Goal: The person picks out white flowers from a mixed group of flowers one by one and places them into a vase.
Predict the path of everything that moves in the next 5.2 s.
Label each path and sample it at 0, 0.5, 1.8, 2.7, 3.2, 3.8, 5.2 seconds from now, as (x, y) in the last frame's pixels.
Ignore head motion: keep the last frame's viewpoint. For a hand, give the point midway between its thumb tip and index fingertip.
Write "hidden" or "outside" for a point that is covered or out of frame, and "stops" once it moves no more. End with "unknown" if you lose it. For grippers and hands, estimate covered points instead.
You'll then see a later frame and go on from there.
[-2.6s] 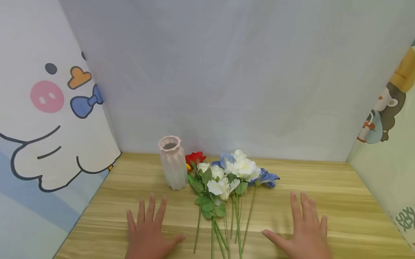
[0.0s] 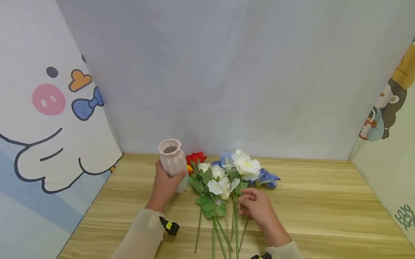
pink ribbed vase: (174, 165) (176, 173) (185, 187) stops
white iris flower: (247, 168) (249, 163) (282, 155) (280, 150) (273, 150) (247, 144) (222, 149)
left hand: (175, 161) (177, 169) (185, 183) stops
right hand: (235, 191) (237, 186) (246, 175) (234, 161) (227, 159) (210, 159) (194, 159)

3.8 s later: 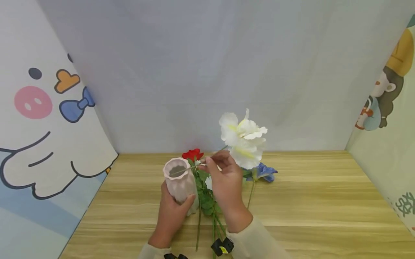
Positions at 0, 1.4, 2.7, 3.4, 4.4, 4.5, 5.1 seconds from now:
white iris flower: (242, 141) (217, 146) (167, 170) stops
right hand: (205, 157) (189, 157) (203, 168) (221, 173) (223, 189) (222, 190) (222, 199)

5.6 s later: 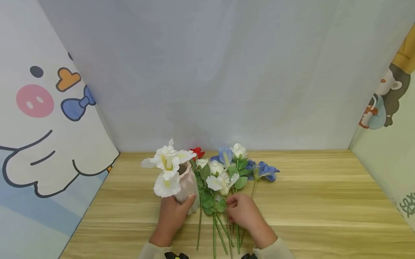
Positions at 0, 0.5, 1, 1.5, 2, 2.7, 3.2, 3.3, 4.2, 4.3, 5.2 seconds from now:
white iris flower: (222, 183) (220, 183) (221, 178) (222, 176) (227, 170) (240, 160) (255, 145) (257, 142) (280, 134) (279, 133) (268, 133)
right hand: (223, 202) (223, 201) (222, 197) (222, 194) (224, 189) (228, 176) (237, 164) (238, 162) (241, 149) (240, 149) (235, 146)

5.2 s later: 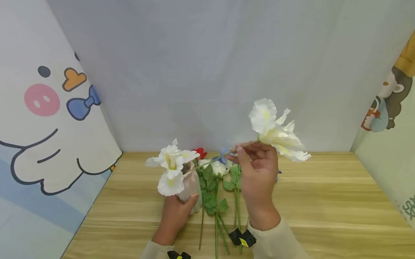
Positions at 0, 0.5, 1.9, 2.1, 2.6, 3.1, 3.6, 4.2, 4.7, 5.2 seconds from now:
white iris flower: (274, 132) (258, 133) (228, 139) (227, 138) (212, 138) (190, 140) (188, 146) stops
right hand: (238, 146) (226, 148) (201, 158) (201, 157) (194, 159) (195, 154) (201, 157) (224, 162) (222, 177) (215, 186)

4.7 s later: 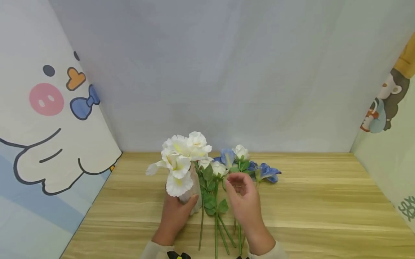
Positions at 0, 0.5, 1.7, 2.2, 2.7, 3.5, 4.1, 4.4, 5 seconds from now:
white rose with leafy stem: (219, 169) (219, 169) (220, 170) (221, 169) (221, 169) (223, 166) (235, 155) (239, 152) (249, 148)
right hand: (224, 177) (217, 186) (214, 192) (210, 195) (212, 193) (213, 190) (219, 184) (220, 182) (225, 178)

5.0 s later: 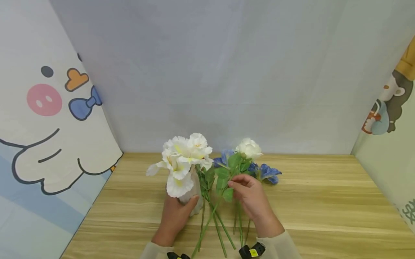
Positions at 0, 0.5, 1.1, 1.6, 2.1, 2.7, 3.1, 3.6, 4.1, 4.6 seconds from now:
white rose with leafy stem: (249, 150) (262, 151) (286, 143) (305, 136) (326, 132) (341, 127) (340, 124) (325, 131) (310, 136) (291, 136)
right hand: (225, 179) (234, 172) (249, 163) (260, 153) (273, 146) (275, 138) (269, 136) (259, 143) (244, 148) (232, 151)

